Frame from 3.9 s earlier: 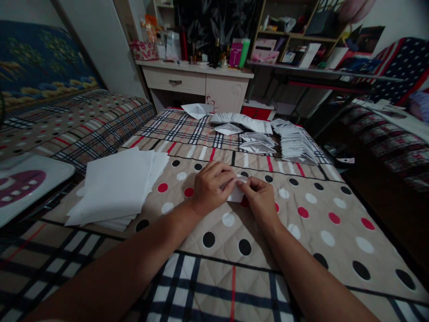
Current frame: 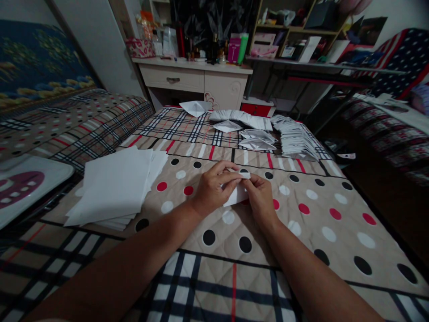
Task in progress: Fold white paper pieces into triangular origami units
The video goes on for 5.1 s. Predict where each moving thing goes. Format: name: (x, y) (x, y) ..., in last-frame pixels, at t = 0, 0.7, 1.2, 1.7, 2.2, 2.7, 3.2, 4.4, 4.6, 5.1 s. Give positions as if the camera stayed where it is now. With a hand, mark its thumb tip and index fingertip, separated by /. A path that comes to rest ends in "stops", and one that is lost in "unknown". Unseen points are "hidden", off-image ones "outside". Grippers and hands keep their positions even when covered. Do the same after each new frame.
folded white origami paper: (237, 191) (240, 190) (237, 178) (237, 173) (233, 179) (227, 180) (231, 192) (244, 185) (242, 193) (235, 179)
left hand: (238, 179)/(245, 178) (241, 180)/(243, 179) (237, 178)/(236, 178) (235, 174)/(230, 171) (235, 173)/(229, 169) (233, 168)/(229, 168) (236, 177)/(235, 178) (243, 180)/(238, 182) (241, 182)/(236, 185) (225, 178)/(229, 168)
right hand: (239, 177)/(239, 184) (248, 173)/(243, 179) (241, 177)/(246, 171) (237, 180)/(245, 168) (240, 176)/(240, 187) (237, 179)/(241, 195) (239, 179)/(238, 187) (254, 172)/(252, 179) (247, 175)/(248, 185) (242, 179)/(243, 172)

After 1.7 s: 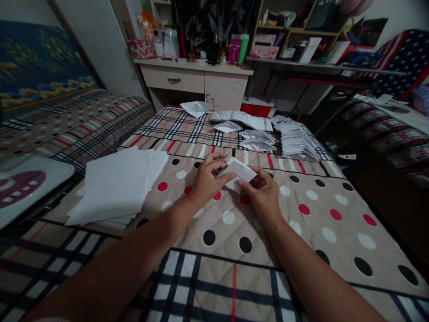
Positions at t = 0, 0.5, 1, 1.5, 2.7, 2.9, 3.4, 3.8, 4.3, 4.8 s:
folded white origami paper: (238, 174) (233, 180) (227, 180) (232, 193) (244, 185) (242, 193) (235, 179) (235, 182) stops
left hand: (236, 174)/(231, 171) (236, 173)/(229, 169) (233, 169)/(230, 168) (237, 177)/(235, 178) (244, 181)/(238, 182) (241, 182)/(237, 185) (226, 178)/(230, 168) (230, 185)/(230, 174) (233, 183)/(233, 176) (224, 182)/(231, 185)
right hand: (237, 180)/(245, 168) (240, 177)/(240, 188) (237, 179)/(241, 195) (239, 179)/(239, 187) (254, 172)/(253, 179) (247, 175)/(248, 185) (243, 180)/(244, 173) (243, 181)/(245, 180) (241, 182)/(241, 179) (250, 188)/(237, 188)

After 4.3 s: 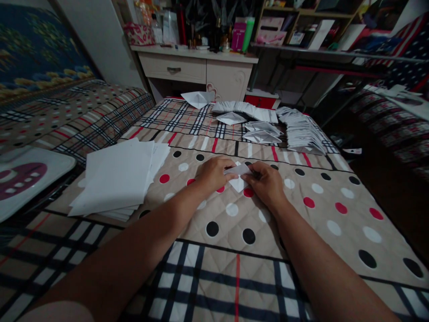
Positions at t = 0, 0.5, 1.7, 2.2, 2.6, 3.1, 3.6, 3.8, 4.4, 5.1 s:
folded white origami paper: (238, 175) (238, 176) (238, 174) (237, 174) (240, 172) (240, 172) (248, 164) (251, 167) (247, 159) (240, 182)
left hand: (237, 175)/(237, 169) (227, 174)/(235, 178) (236, 176)/(231, 182) (235, 177)/(225, 169) (236, 176)/(228, 176) (229, 170)/(231, 169) (236, 168)/(231, 164) (247, 187)/(247, 174) (240, 162)/(238, 165) (240, 180)/(238, 168)
right hand: (245, 175)/(245, 172) (253, 181)/(241, 180) (241, 179)/(242, 186) (240, 177)/(247, 167) (240, 176)/(246, 179) (250, 169)/(249, 170) (261, 163)/(263, 162) (260, 164)/(264, 162) (251, 165)/(261, 154) (243, 177)/(242, 164)

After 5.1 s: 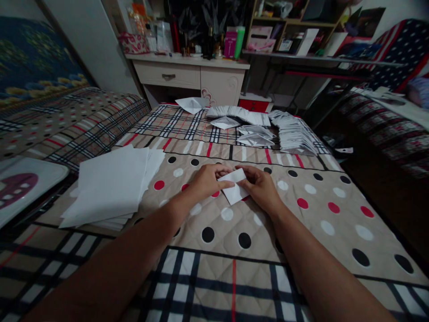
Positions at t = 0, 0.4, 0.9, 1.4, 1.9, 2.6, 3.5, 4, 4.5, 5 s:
folded white origami paper: (235, 186) (231, 184) (230, 184) (230, 191) (230, 192) stops
left hand: (234, 184)/(233, 172) (228, 182)/(227, 176) (221, 182)/(224, 178) (219, 181)/(226, 184) (223, 186)/(229, 185) (221, 185)/(227, 188) (217, 186)/(224, 192) (217, 186)/(227, 188) (217, 187)/(223, 191) (223, 189)/(223, 191)
right hand: (237, 180)/(236, 167) (236, 183)/(236, 175) (238, 184)/(239, 178) (243, 188)/(232, 191) (245, 189)/(234, 193) (244, 188)/(234, 193) (245, 193)/(233, 196) (245, 195)/(235, 200) (244, 194)/(233, 199) (241, 197)/(234, 201)

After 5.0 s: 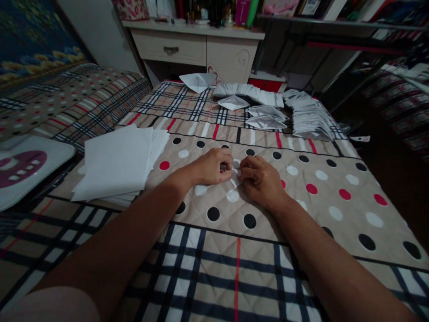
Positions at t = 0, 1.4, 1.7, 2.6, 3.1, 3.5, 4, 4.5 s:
folded white origami paper: (235, 177) (243, 166) (242, 164) (242, 163) (239, 153) (238, 150) (242, 158) (244, 160)
left hand: (230, 172)/(229, 173) (244, 160)/(232, 163) (236, 152)/(234, 159) (236, 152)/(231, 156) (238, 149)/(232, 150) (235, 152)/(231, 162) (238, 155)/(231, 165) (239, 159)/(232, 167)
right hand: (248, 180)/(240, 184) (248, 162)/(249, 164) (249, 160)/(249, 159) (254, 154)/(252, 166) (250, 155)/(247, 162) (247, 156)/(240, 168) (249, 157)/(235, 167) (251, 159)/(234, 169)

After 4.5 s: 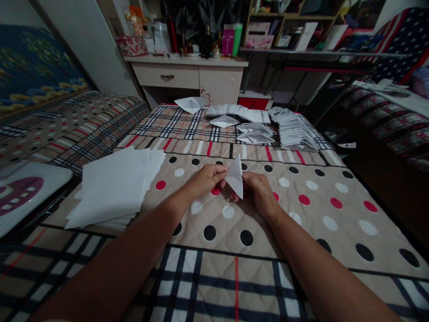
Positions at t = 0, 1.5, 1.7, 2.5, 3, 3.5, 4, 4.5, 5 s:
folded white origami paper: (235, 176) (244, 179) (243, 179) (232, 170) (229, 177) (226, 185) (227, 187) (234, 174) (225, 176)
left hand: (231, 175)/(226, 183) (229, 182)/(243, 161) (231, 186)/(250, 176) (239, 181)/(223, 176) (237, 177)/(233, 168) (236, 178)/(232, 177) (235, 173)/(233, 177) (241, 176)/(230, 179) (227, 163)/(225, 168)
right hand: (241, 175)/(226, 185) (237, 179)/(237, 180) (240, 182)/(238, 182) (238, 174)/(239, 187) (235, 176)/(236, 188) (231, 182)/(239, 196) (229, 180)/(234, 192) (234, 172)/(239, 183) (230, 177)/(236, 192)

